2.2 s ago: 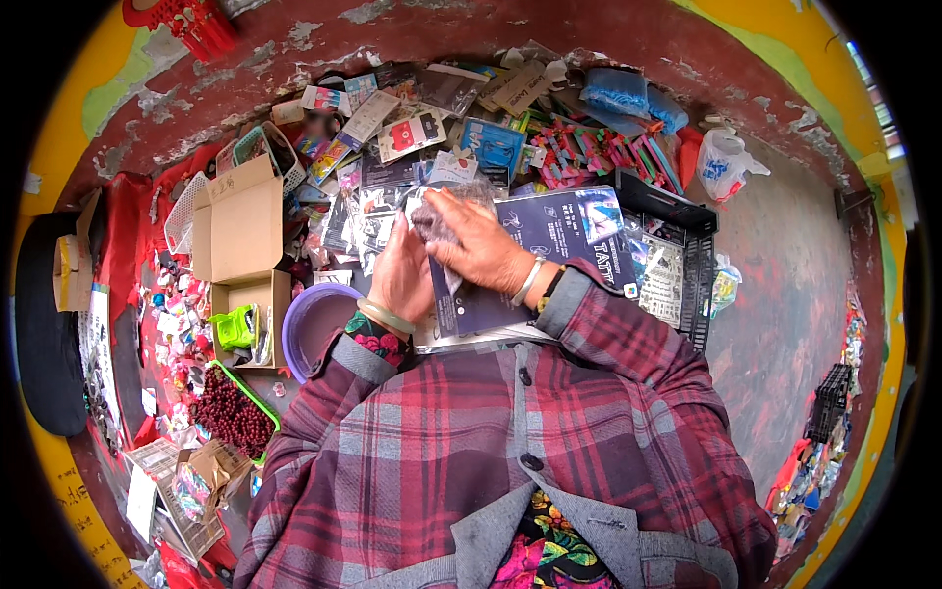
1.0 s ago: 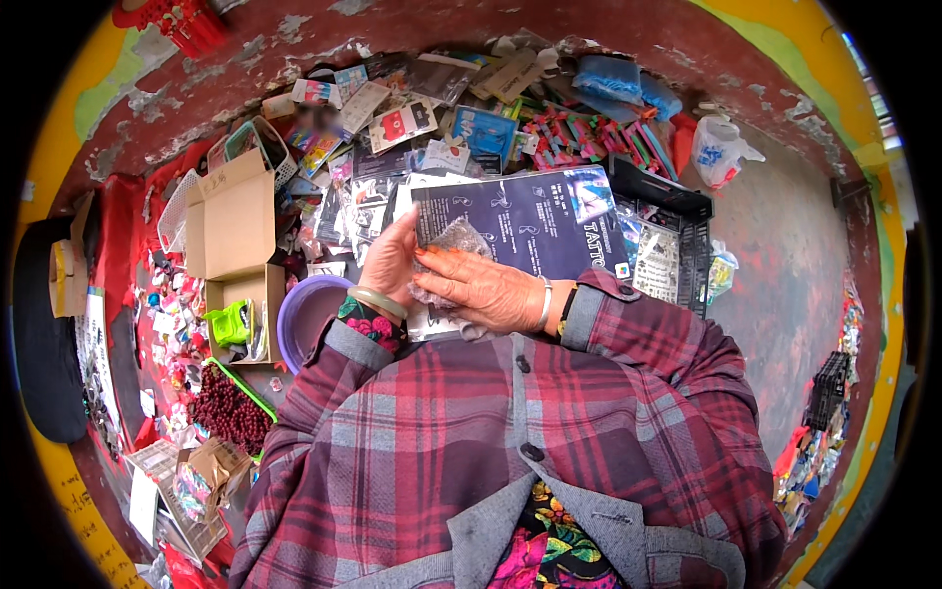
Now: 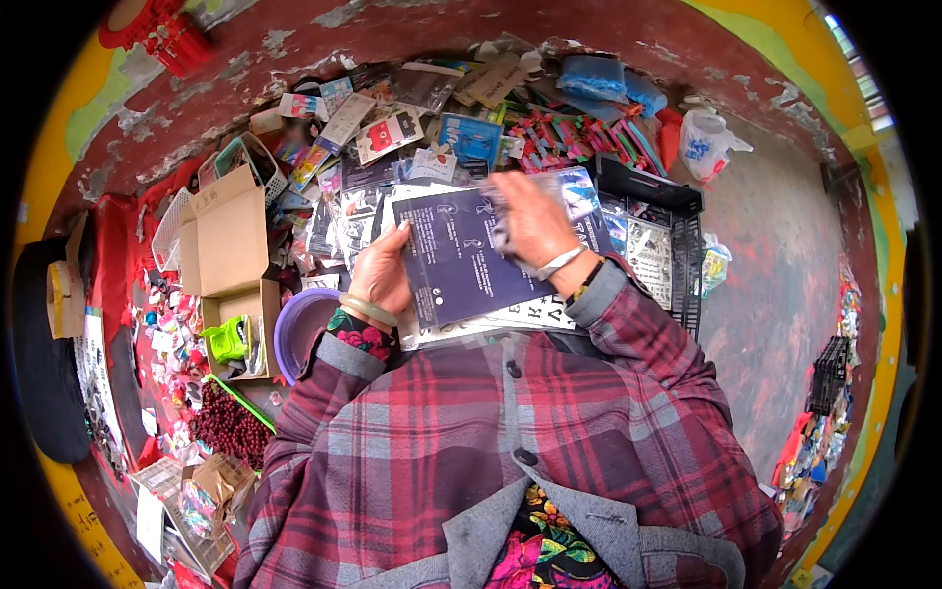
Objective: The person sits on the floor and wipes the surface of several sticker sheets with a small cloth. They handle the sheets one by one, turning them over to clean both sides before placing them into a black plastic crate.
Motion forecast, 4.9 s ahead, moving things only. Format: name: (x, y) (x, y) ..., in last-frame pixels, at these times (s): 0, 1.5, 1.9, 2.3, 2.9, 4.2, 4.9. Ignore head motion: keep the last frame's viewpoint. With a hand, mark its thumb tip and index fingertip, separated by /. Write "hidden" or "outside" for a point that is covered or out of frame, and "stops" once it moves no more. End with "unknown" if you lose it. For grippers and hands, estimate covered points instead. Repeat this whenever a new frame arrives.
small grey-purple cloth: (508, 214) (422, 235) (438, 299) (402, 232) (405, 273) (461, 212) (530, 211)
tattoo sticker sheet with cursive letters: (493, 247) (484, 221) (485, 216) (486, 218) (486, 209) (479, 231) (472, 209)
left hand: (405, 224)/(425, 213) (361, 222)/(407, 219) (355, 220)/(419, 209) (356, 222)/(410, 208) (351, 225)/(402, 213) (392, 228)/(414, 218) (379, 214)/(410, 197)
right hand: (497, 223)/(490, 178) (421, 278)/(392, 254) (447, 272)/(409, 259) (412, 233)/(384, 206) (417, 248)/(385, 240) (469, 185)/(456, 172) (475, 270)/(466, 243)

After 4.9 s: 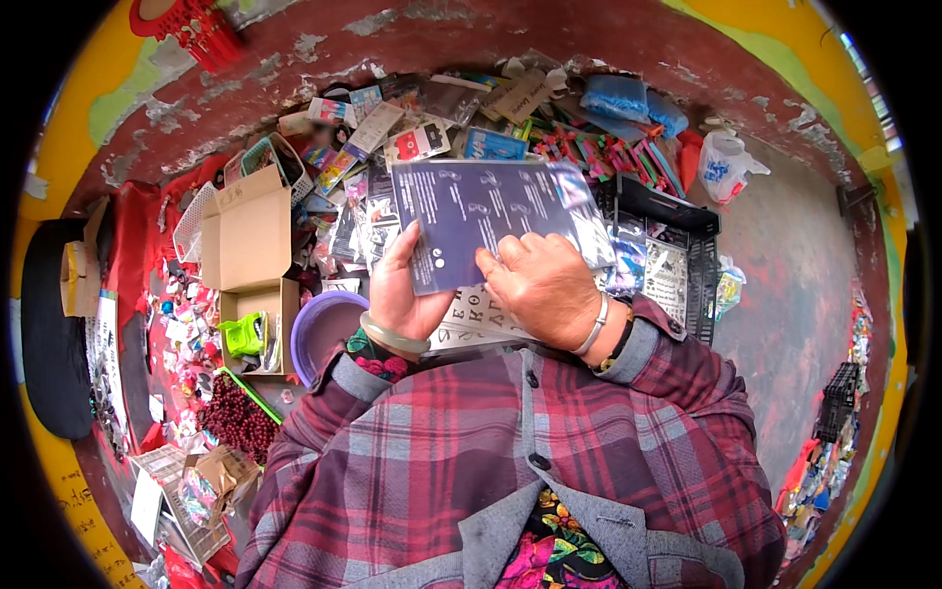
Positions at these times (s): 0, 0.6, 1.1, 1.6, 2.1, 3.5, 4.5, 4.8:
small grey-purple cloth: (553, 228) (645, 236) (601, 236) (635, 236) (604, 281) (464, 142) (730, 297) (683, 355)
tattoo sticker sheet with cursive letters: (497, 224) (543, 163) (524, 200) (511, 182) (483, 139) (501, 220) (728, 208) (704, 300)
left hand: (408, 224)/(439, 209) (333, 173)/(379, 156) (425, 218)/(439, 186) (420, 205)/(427, 171) (412, 181)/(414, 151) (454, 202)/(481, 151) (490, 118)/(522, 109) (428, 194)/(445, 182)
right hand: (498, 282)/(491, 256) (660, 168)/(645, 168) (621, 182)/(600, 176) (648, 195)/(625, 151) (584, 216)/(559, 204) (506, 144)/(481, 110) (758, 248)/(750, 246) (705, 319)/(704, 322)

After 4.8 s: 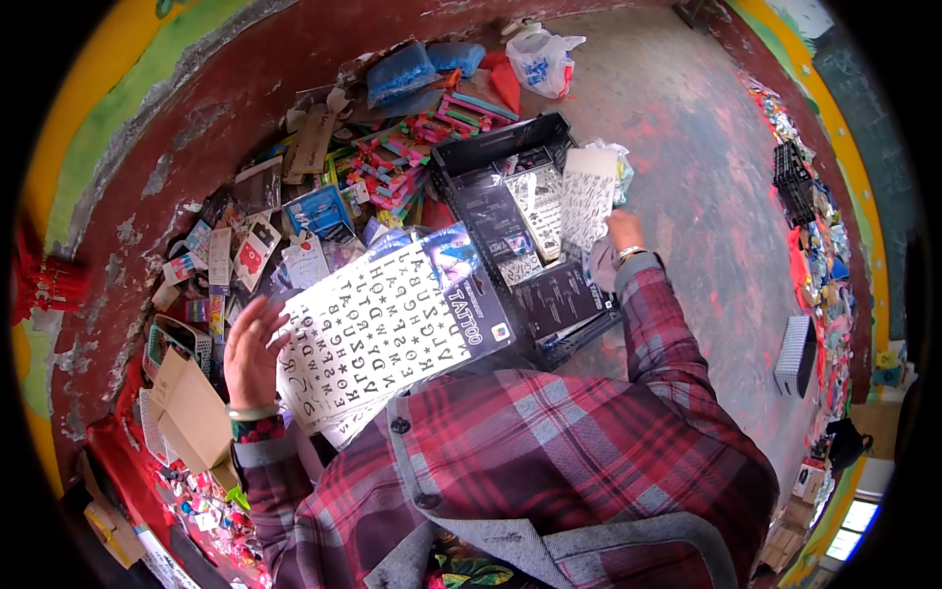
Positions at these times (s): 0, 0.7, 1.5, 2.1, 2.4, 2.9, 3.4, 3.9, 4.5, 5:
small grey-purple cloth: (603, 262) (531, 249) (514, 249) (519, 238) (520, 273) (499, 259) (386, 227) (281, 400) (358, 249) (274, 385)
tattoo sticker sheet with cursive letters: (587, 202) (497, 213) (484, 215) (429, 240) stops
tattoo sticker sheet with block letters: (390, 324) (390, 324) (390, 324) (390, 324) (360, 342) (317, 363) (318, 364) (318, 348) (320, 372) (330, 343)
left hand: (249, 326)/(261, 300) (254, 359)/(257, 339) (252, 364)/(254, 345) (230, 374)/(233, 350) (258, 379)/(265, 362) (220, 383)/(258, 344) (277, 380)/(278, 358) (274, 387)/(277, 365) (284, 396)/(280, 367) (276, 374)/(290, 354)
right hand: (602, 216)/(604, 218) (534, 214)/(535, 215) (527, 232)/(526, 230) (483, 204)/(482, 207) (483, 245)/(491, 249) (467, 227)/(449, 224) (358, 179)/(357, 186) (316, 401)/(278, 384) (389, 256)/(378, 239) (329, 407)/(291, 402)

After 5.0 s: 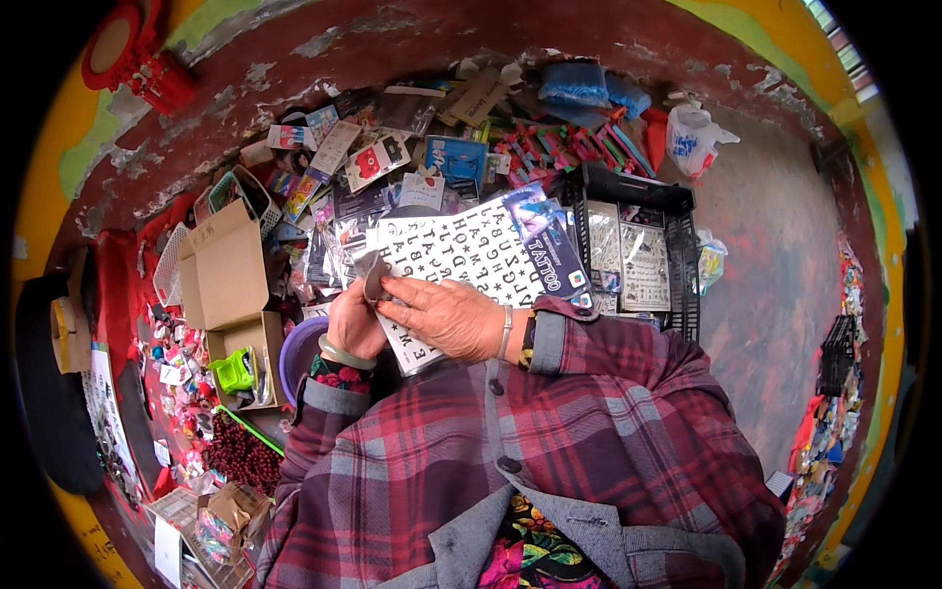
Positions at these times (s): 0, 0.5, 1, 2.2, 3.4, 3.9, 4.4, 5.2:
small grey-purple cloth: (374, 280) (547, 208) (400, 320) (536, 259) (526, 231) (593, 259) (530, 294) (405, 140)
tattoo sticker sheet with block letters: (471, 268) (460, 281) (461, 253) (450, 270) (451, 264) (462, 166) (434, 240) (472, 256)
left hand: (373, 273)/(399, 262) (376, 275)/(392, 258) (373, 269)/(391, 254) (368, 270)/(381, 255) (367, 268)/(390, 256) (274, 212)/(362, 168) (367, 202)/(390, 194) (429, 248)/(454, 201)
right hand: (416, 328)/(383, 304) (554, 250)/(545, 227) (436, 345)/(410, 327) (552, 289)/(545, 277) (558, 253)/(547, 229) (587, 233)/(572, 234) (513, 279)/(500, 281) (437, 126)/(423, 108)

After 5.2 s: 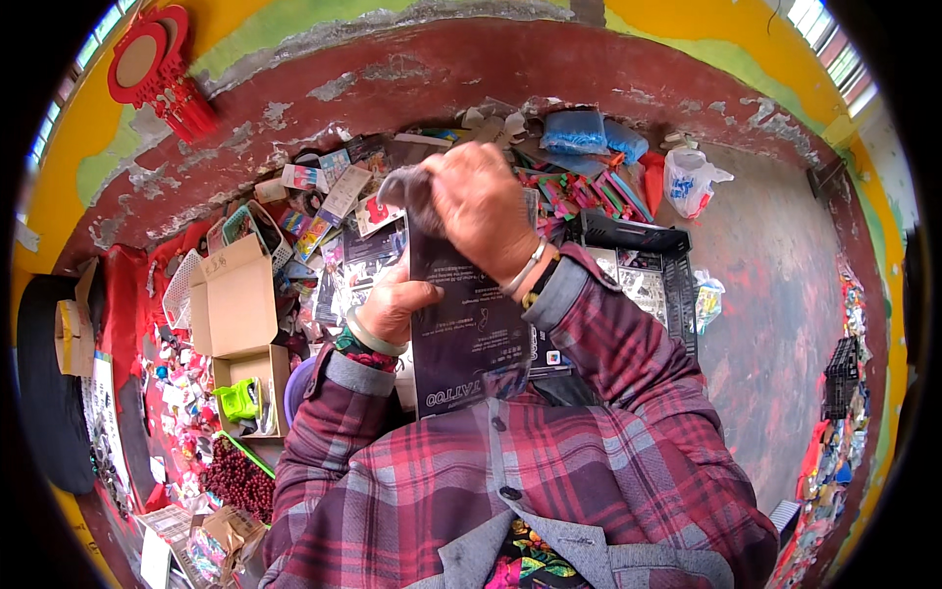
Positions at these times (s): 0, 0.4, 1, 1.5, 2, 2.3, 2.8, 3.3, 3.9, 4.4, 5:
small grey-purple cloth: (412, 194) (392, 206) (387, 248) (426, 268) (527, 227) (530, 212) (545, 233) (540, 249) (564, 265) (458, 287) (453, 308)
tattoo sticker sheet with block letters: (471, 302) (468, 307) (446, 299) (438, 294) (440, 290) (440, 291) (461, 274) (446, 258) (515, 309) (541, 298) (533, 303)
left hand: (432, 293)/(456, 250) (427, 299)/(448, 261) (385, 275)/(415, 248) (393, 270)/(406, 253) (376, 286)/(401, 262) (375, 279)/(403, 263) (375, 302)/(415, 273) (339, 318)/(379, 277) (449, 289)/(473, 288) (429, 280)/(471, 280) (425, 284)/(465, 284)
right hand: (441, 182)/(429, 165) (435, 198)/(429, 184) (406, 281)/(393, 246) (451, 282)/(438, 260) (519, 191)/(505, 180) (557, 177)/(514, 178) (533, 185)/(528, 181) (546, 202)/(537, 208) (570, 291)/(572, 261) (472, 319)/(453, 288) (473, 360)/(451, 336)

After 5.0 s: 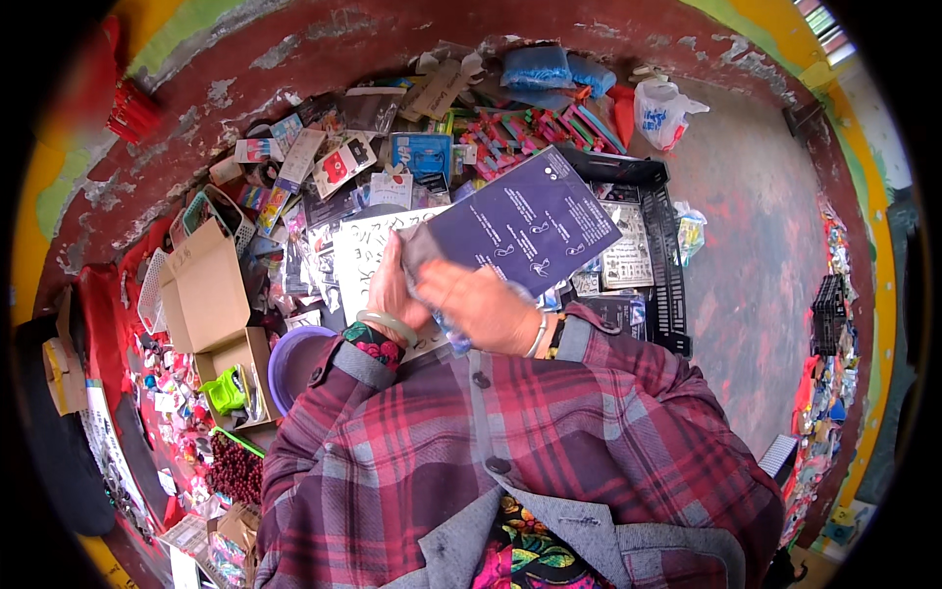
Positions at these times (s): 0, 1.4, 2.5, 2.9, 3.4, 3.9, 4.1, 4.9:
small grey-purple cloth: (421, 258) (489, 208) (546, 223) (635, 203) (487, 217) (630, 258) (608, 263) (622, 279)
tattoo sticker sheet with block letters: (508, 243) (498, 250) (483, 274) (487, 271) (472, 274) (470, 262) (443, 249) (606, 143)
left hand: (389, 236)/(432, 230) (410, 241)/(435, 236) (409, 254)/(427, 249) (397, 260)/(414, 252) (396, 263)/(416, 257) (380, 257)/(405, 248) (343, 242)/(367, 226) (319, 231)/(365, 213)
right hand: (449, 311)/(423, 288) (498, 242)/(489, 211) (552, 232)/(556, 231) (645, 194)/(642, 174) (511, 254)/(494, 225) (636, 229)/(630, 213) (584, 259)/(595, 205) (641, 232)/(634, 226)

